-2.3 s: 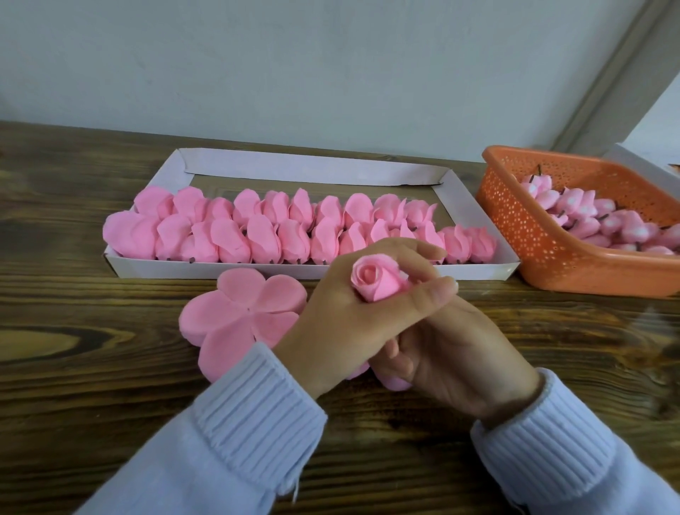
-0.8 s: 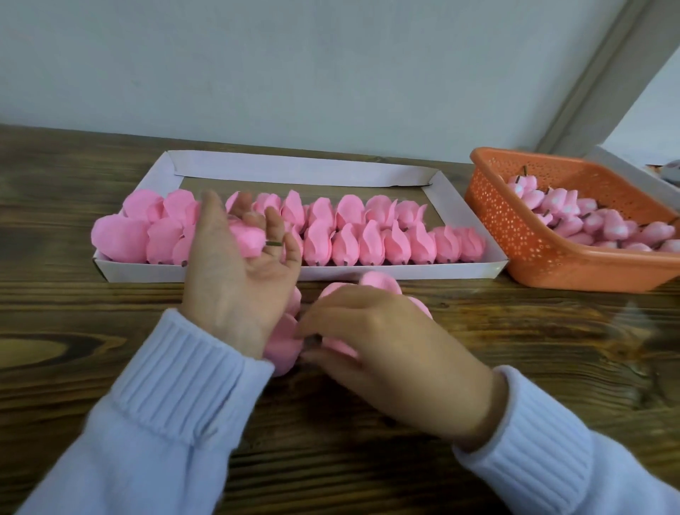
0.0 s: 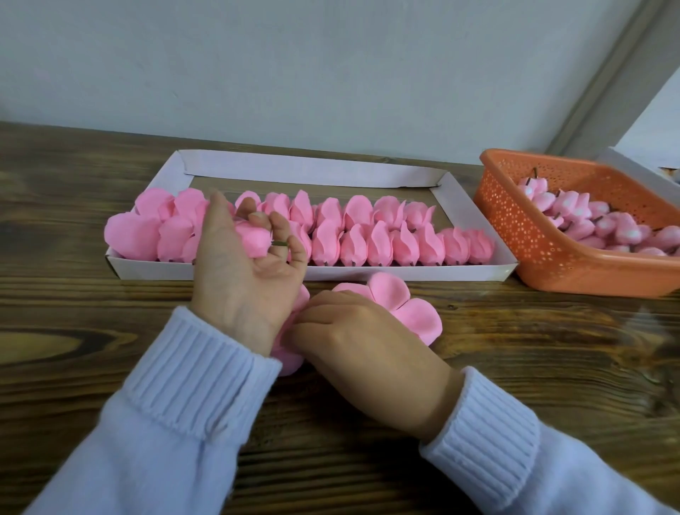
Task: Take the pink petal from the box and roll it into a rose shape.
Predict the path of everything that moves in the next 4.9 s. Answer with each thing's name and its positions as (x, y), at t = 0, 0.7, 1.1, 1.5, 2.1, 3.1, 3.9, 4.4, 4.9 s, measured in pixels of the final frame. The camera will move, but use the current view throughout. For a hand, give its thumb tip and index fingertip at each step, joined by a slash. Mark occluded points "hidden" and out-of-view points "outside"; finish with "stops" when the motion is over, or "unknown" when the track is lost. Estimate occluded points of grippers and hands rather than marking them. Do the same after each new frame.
pink rolled rose bud: (253, 240) (255, 241) (254, 242) (255, 243) (254, 242) (343, 280) (330, 243) (322, 241) (346, 262)
pink five-lobed petal sheet: (287, 338) (286, 337) (285, 338) (286, 339) (310, 299) (407, 276) (392, 273) (394, 274) (399, 279)
left hand: (224, 183)/(248, 204) (228, 188)/(251, 209) (227, 189)/(250, 207) (229, 190)/(251, 209) (227, 188)/(251, 208) (366, 217)/(348, 270) (370, 219)/(388, 254) (361, 199)/(388, 253) (391, 217)/(419, 212)
right hand: (295, 345)/(289, 348) (298, 346)/(295, 350) (299, 343)/(299, 352) (310, 340)/(300, 349) (346, 285)/(334, 282) (409, 248)/(427, 224) (384, 277)/(381, 270) (390, 268)/(391, 276) (386, 267)/(375, 284)

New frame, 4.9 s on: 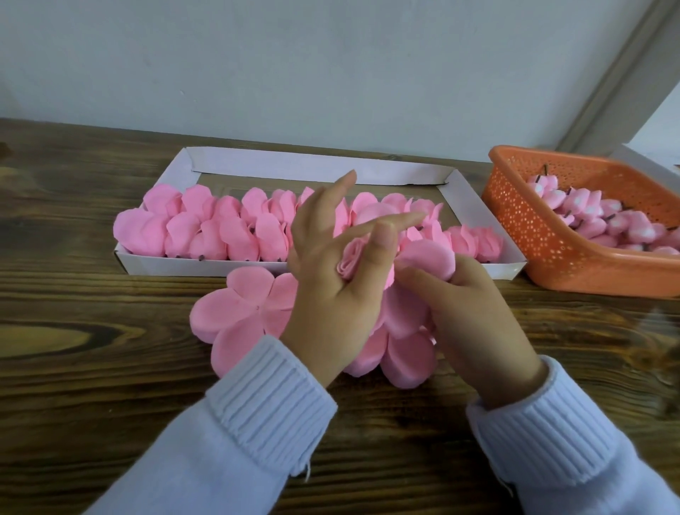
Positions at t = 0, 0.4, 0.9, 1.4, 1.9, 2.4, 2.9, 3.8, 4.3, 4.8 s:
pink rolled rose bud: (353, 258) (344, 258) (341, 254) (352, 257) (398, 240) (390, 249) (374, 245) (388, 256) (371, 246) (367, 237)
pink five-lobed petal sheet: (406, 276) (403, 275) (397, 270) (398, 273) (416, 258) (415, 252) (417, 264) (423, 250) (409, 242) (412, 239)
left hand: (399, 212)/(427, 208) (379, 212)/(398, 199) (367, 216)/(391, 189) (387, 225)/(360, 155) (433, 252)/(328, 156) (429, 272)/(422, 248) (412, 247)/(415, 234) (434, 261)/(422, 242) (414, 247)/(408, 255) (414, 234)/(414, 234)
right hand: (392, 264)/(382, 281) (395, 262)/(383, 272) (394, 258)/(379, 269) (387, 265)/(362, 259) (406, 239)/(369, 244) (402, 245)/(357, 238) (399, 253)/(381, 240) (430, 243)/(440, 247) (418, 250)/(425, 226) (402, 253)/(400, 230)

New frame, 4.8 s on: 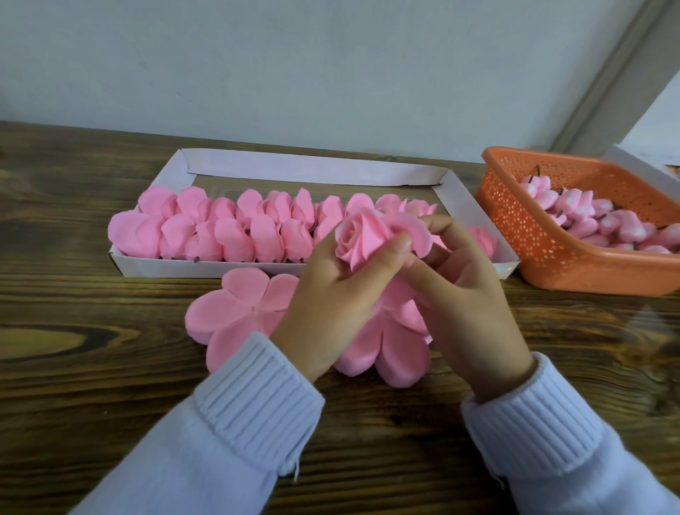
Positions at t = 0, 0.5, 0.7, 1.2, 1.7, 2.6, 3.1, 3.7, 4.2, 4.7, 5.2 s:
pink rolled rose bud: (360, 238) (373, 246) (365, 268) (367, 260) (375, 273) (380, 281) (316, 226) (363, 254) (379, 270) (350, 244) (358, 250)
pink five-lobed petal sheet: (405, 239) (420, 236) (407, 245) (400, 237) (403, 247) (404, 257) (358, 263) (406, 253) (415, 258) (387, 274) (395, 240)
left hand: (406, 234)/(407, 235) (421, 256)/(430, 233) (439, 299)/(432, 269) (420, 257)/(419, 265) (423, 290)/(428, 283) (420, 297)/(429, 295) (368, 226)/(386, 220) (409, 265)/(401, 263) (415, 284)/(401, 282) (405, 255)/(418, 249) (416, 251)/(426, 259)
right hand: (394, 253)/(393, 230) (395, 248)/(379, 240) (396, 261)/(374, 267) (395, 253)/(375, 250) (405, 249)/(402, 248) (397, 257)/(407, 240) (364, 290)/(376, 229) (428, 235)/(427, 246) (440, 234)/(437, 251) (426, 247)/(412, 238) (388, 264)/(361, 238)

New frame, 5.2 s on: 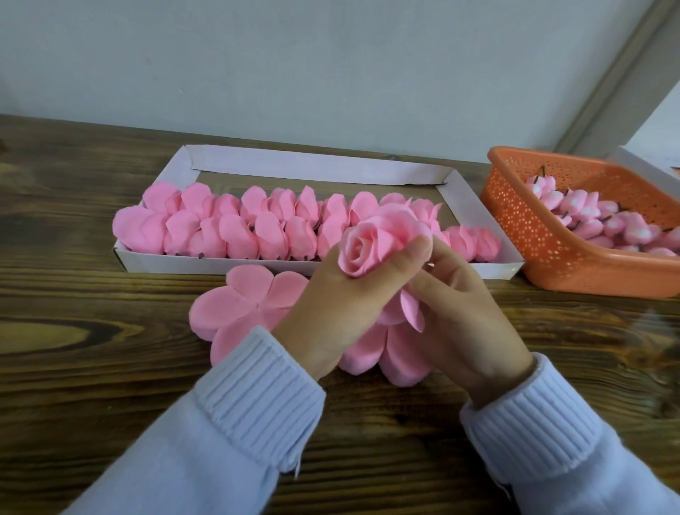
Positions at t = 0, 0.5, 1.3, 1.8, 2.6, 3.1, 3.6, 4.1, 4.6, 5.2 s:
pink rolled rose bud: (364, 248) (390, 257) (342, 234) (373, 256) (346, 237) (369, 244) (374, 254) (366, 249) (381, 265) (383, 270)
pink five-lobed petal sheet: (402, 239) (425, 251) (391, 271) (422, 246) (401, 254) (422, 239) (425, 252) (418, 239) (425, 248) (427, 260)
left hand: (424, 249)/(433, 258) (442, 326)/(439, 264) (401, 228)/(407, 237) (436, 261)/(453, 257) (395, 217)/(405, 245) (429, 254)/(436, 248) (431, 267)/(433, 257) (427, 252)/(430, 230) (438, 282)/(425, 278) (437, 289)/(451, 269)
right hand: (395, 263)/(367, 236) (400, 253)/(357, 251) (394, 262)/(392, 254) (429, 239)/(433, 244) (382, 279)/(374, 242) (396, 260)/(378, 232) (405, 259)/(376, 231) (419, 240)/(418, 248) (435, 241)/(434, 263) (419, 246)/(426, 241)

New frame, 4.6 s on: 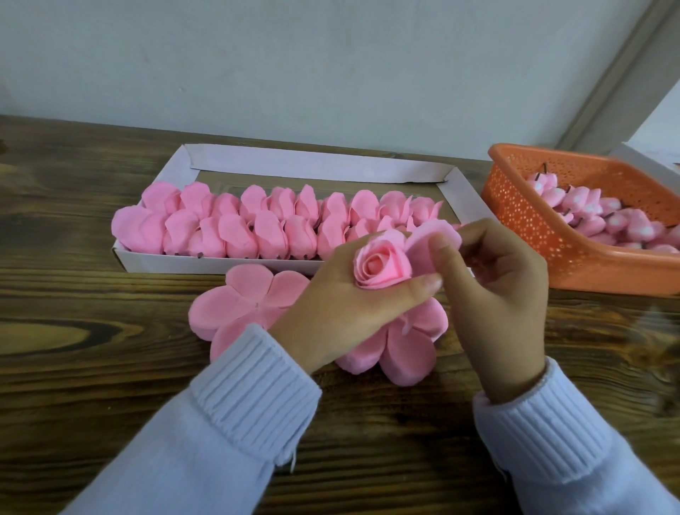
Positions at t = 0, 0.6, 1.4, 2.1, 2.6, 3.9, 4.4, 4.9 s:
pink rolled rose bud: (380, 263) (383, 268) (379, 264) (377, 262) (328, 230) (384, 259) (371, 246) (364, 237)
pink five-lobed petal sheet: (425, 246) (427, 259) (422, 260) (415, 250) (382, 246) (414, 243) (407, 227) (386, 223)
left hand: (438, 280)/(426, 276) (438, 287)/(451, 267) (435, 284)/(442, 269) (429, 276)/(437, 266) (382, 217)/(395, 220) (435, 288)/(420, 255) (440, 265)/(425, 262) (432, 248)/(401, 227)
right hand: (435, 239)/(435, 262) (419, 244)/(427, 239) (427, 233)/(440, 227) (426, 236)/(440, 214) (394, 257)/(403, 260) (446, 229)/(443, 228) (392, 273)/(394, 292) (378, 271)/(370, 286)

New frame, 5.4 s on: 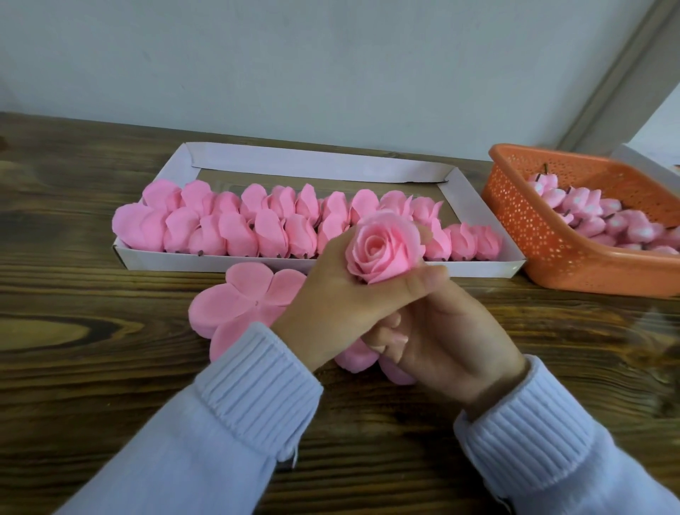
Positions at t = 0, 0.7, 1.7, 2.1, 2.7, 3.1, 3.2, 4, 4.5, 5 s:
pink rolled rose bud: (380, 247) (366, 251) (369, 249) (379, 265) (359, 248) (356, 241) (372, 237) (358, 253) stops
pink five-lobed petal sheet: (405, 239) (384, 253) (388, 251) (395, 267) (371, 240) (371, 240) (392, 234) (376, 251) (377, 251) (371, 249)
left hand: (448, 280)/(438, 236) (437, 271)/(413, 264) (440, 263)/(436, 262) (420, 258)/(413, 237) (406, 219)/(413, 222) (422, 232)/(409, 196) (426, 251)/(410, 194) (432, 244)/(433, 250) (423, 238)/(431, 261) (410, 232)/(417, 222)
right hand: (379, 259)/(350, 266) (388, 256)/(353, 250) (384, 267)/(344, 290) (412, 237)/(364, 229) (422, 227)/(362, 234) (366, 278)/(363, 251) (375, 265)/(372, 275) (380, 268)/(358, 263) (388, 267)/(349, 270) (365, 287)/(355, 255)

